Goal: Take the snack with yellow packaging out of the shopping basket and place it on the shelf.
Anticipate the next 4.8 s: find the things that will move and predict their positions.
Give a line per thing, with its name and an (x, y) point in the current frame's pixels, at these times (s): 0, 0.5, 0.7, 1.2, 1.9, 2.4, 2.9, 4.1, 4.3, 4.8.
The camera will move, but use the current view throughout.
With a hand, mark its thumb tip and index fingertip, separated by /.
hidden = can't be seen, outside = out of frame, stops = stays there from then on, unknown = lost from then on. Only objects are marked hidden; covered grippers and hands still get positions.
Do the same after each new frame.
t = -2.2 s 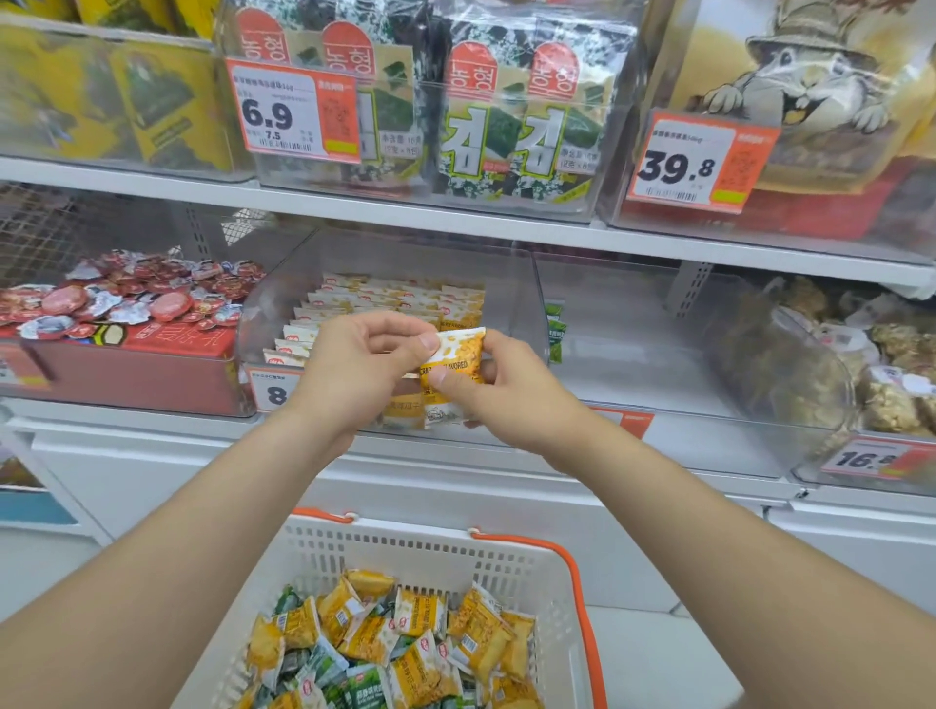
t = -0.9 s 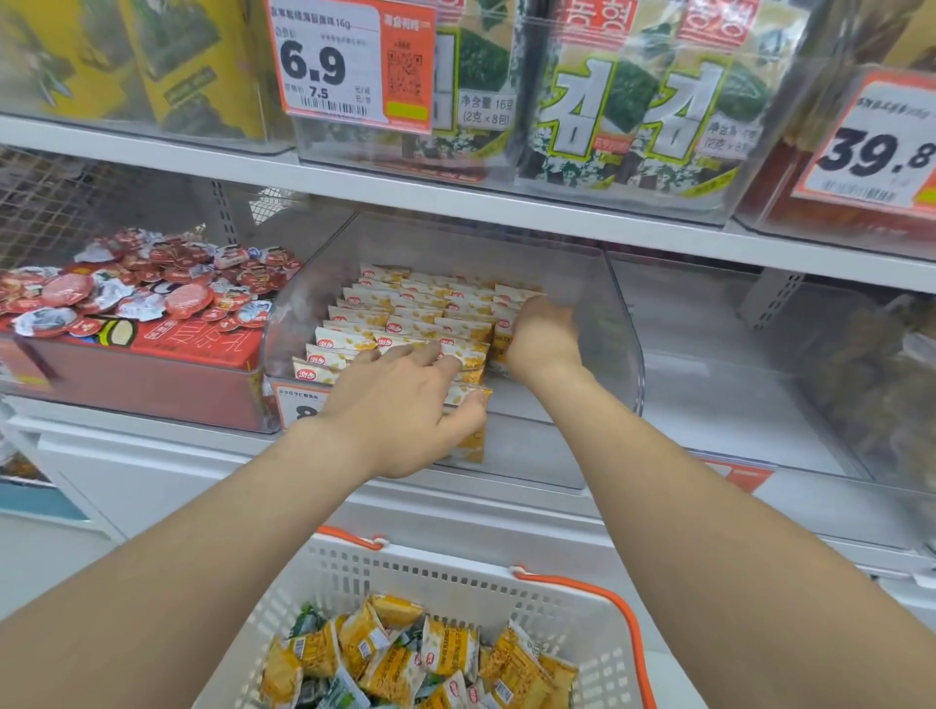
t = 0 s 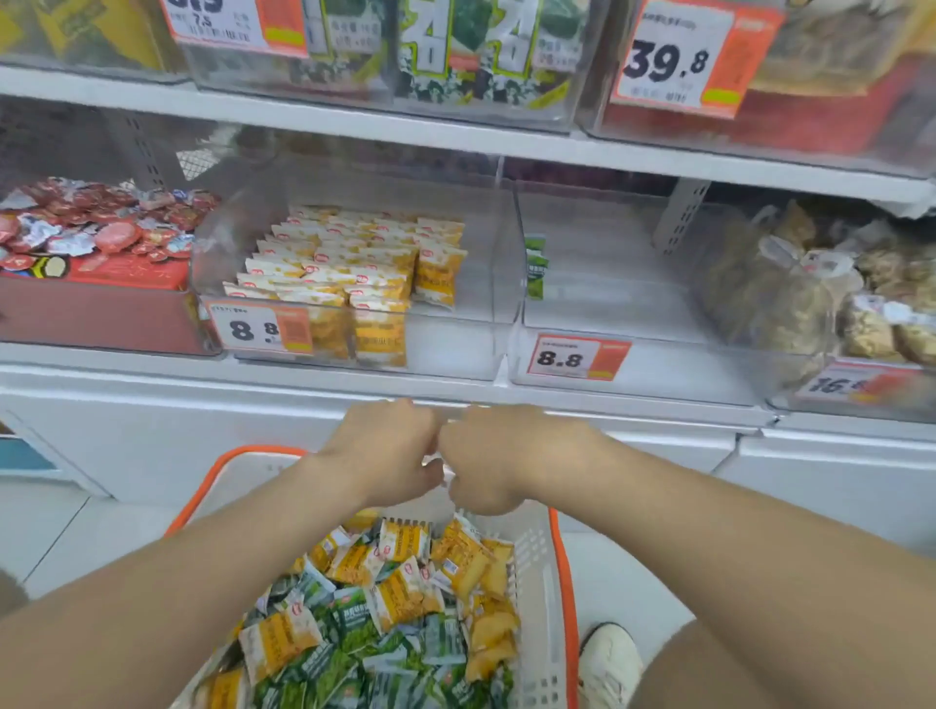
yellow snack packet: (490, 656) (490, 656) (502, 640) (498, 635) (474, 483) (450, 352) (447, 252) (423, 288) stops
left hand: (441, 458)/(438, 443) (447, 663)/(483, 638) (445, 684)/(512, 675) (488, 683)/(502, 636) (471, 479)/(448, 446) (447, 378)/(444, 343) (395, 280)/(387, 265) (390, 293)/(394, 289) (385, 293)/(386, 293) (379, 294)/(373, 288)
right hand: (459, 473)/(471, 479) (534, 578)/(536, 585) (534, 566)/(527, 564) (523, 553)/(529, 563) (490, 498)/(495, 450) (441, 383)/(450, 348) (453, 253)/(464, 242) (427, 282)/(474, 231) (443, 289)/(475, 227) (417, 321)/(422, 330)

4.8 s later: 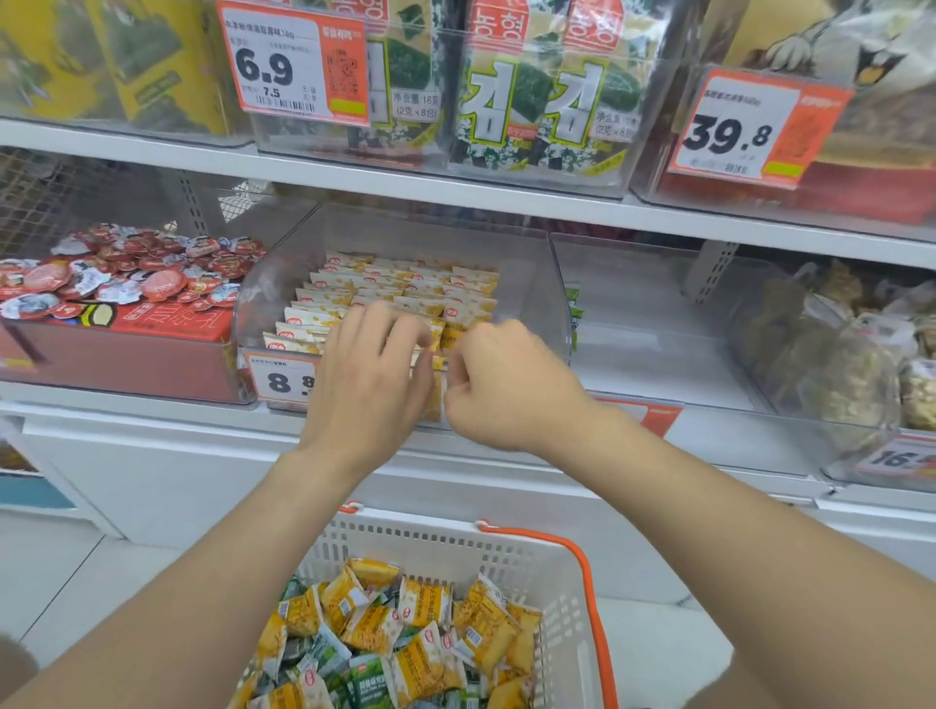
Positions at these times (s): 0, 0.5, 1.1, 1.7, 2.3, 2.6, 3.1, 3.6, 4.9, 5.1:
yellow snack packet: (418, 665) (418, 665) (443, 671) (469, 607) (479, 469) (480, 421) (466, 320) (455, 339) stops
left hand: (421, 350)/(415, 344) (419, 601)/(405, 616) (398, 673)/(448, 634) (464, 629)/(463, 586) (492, 496)/(486, 457) (492, 450)/(471, 407) (434, 391)/(435, 355) (468, 404)/(447, 387) (393, 555)/(385, 572) (330, 659)/(331, 655)
right hand: (462, 382)/(467, 391) (506, 599)/(522, 611) (494, 580)/(494, 581) (503, 553)/(490, 539) (528, 447)/(511, 461) (483, 417)/(493, 407) (475, 303)/(488, 295) (459, 335)/(473, 321) (455, 594)/(450, 593) (429, 617)/(424, 626)

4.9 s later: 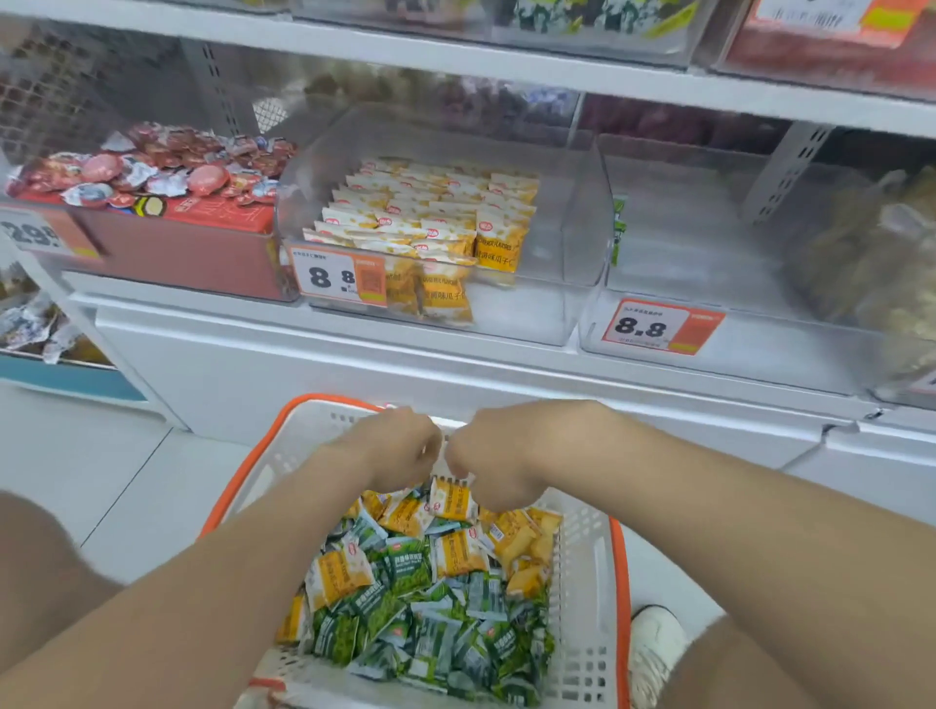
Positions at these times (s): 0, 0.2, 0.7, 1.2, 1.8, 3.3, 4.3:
yellow snack packet: (338, 572) (338, 572) (349, 585) (444, 454) (518, 350) (488, 252) (494, 257)
left hand: (426, 450)/(418, 463) (369, 535)/(370, 533) (340, 560)/(364, 547) (454, 465)/(455, 437) (513, 371)/(493, 328) (447, 310)/(449, 287) (338, 480)/(340, 489)
right hand: (483, 474)/(478, 477) (458, 494)/(454, 502) (423, 498)/(417, 502) (480, 426)/(499, 421) (505, 316)/(513, 339) (491, 261)/(485, 226) (410, 479)/(426, 484)

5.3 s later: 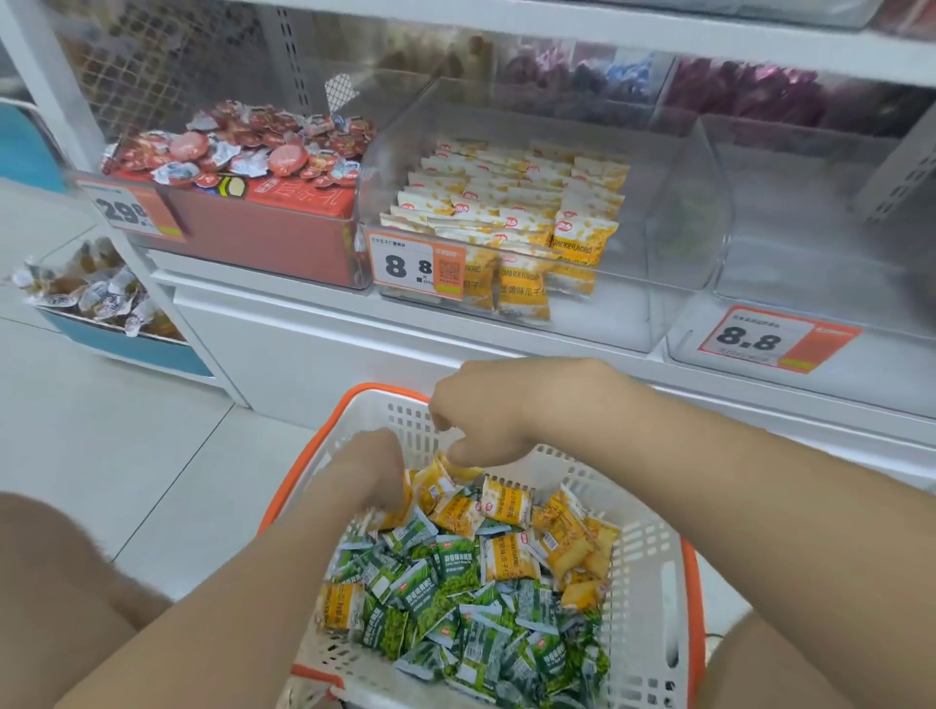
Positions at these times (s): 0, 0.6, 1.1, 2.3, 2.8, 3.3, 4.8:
yellow snack packet: (392, 503) (559, 328) (592, 233) (576, 257) (580, 269) (570, 277) (571, 266)
left hand: (381, 495)/(391, 484) (516, 329)/(533, 303) (555, 256)/(535, 242) (505, 225)/(489, 244) (472, 250)/(474, 232) (449, 234)/(462, 222) (568, 204)/(545, 207)
right hand: (451, 444)/(456, 425) (566, 336)/(569, 323) (587, 247)/(597, 221) (543, 252)/(568, 241) (524, 280)/(546, 250) (503, 266)/(528, 243) (615, 224)/(593, 215)

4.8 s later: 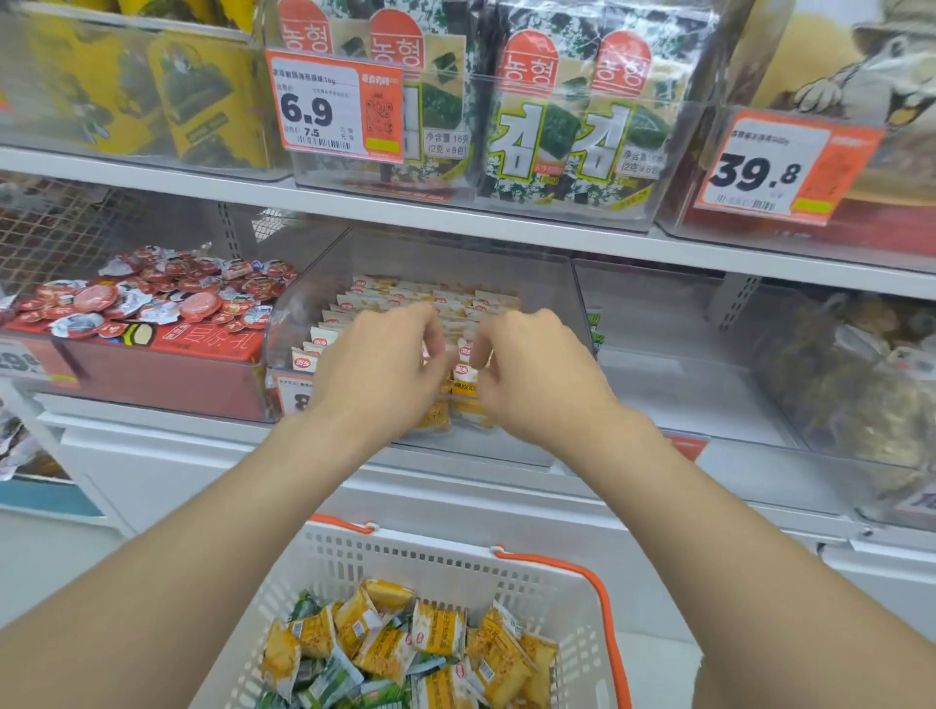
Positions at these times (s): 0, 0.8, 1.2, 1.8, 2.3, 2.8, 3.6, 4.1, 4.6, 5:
yellow snack packet: hidden outside outside outside (464, 447) (483, 369) (476, 404) stops
yellow snack packet: (385, 653) (385, 653) (385, 653) (385, 653) (385, 653) (385, 653) (385, 653) (385, 653) (385, 653) (409, 637)
left hand: (454, 353)/(434, 357) outside unknown
right hand: (494, 370)/(477, 361) (441, 706)/outside unknown

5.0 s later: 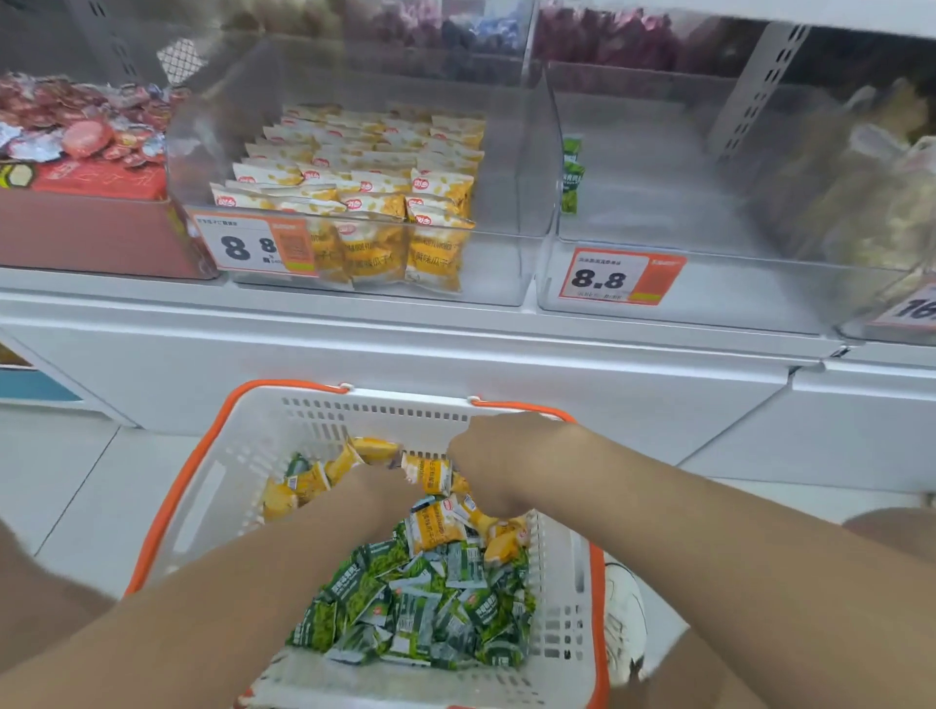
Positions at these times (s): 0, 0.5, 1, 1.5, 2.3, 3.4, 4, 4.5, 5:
yellow snack packet: (395, 478) (423, 455) (455, 430) (509, 302) (528, 147) (489, 160) (483, 150) (494, 150) (494, 150)
left hand: (381, 509)/(410, 485) (371, 501)/(375, 516) (429, 422)/(428, 420) (503, 264)/(487, 275) (435, 196)/(441, 167) (441, 225)/(407, 205) (438, 193)/(403, 190) (404, 294)/(376, 289) (398, 458)/(380, 475)
right hand: (497, 473)/(485, 481) (475, 458)/(463, 460) (495, 430)/(484, 423) (492, 322)/(516, 300) (515, 144)/(522, 119) (508, 120)/(490, 107) (506, 125)/(496, 111) (455, 339)/(464, 344) (520, 478)/(480, 461)

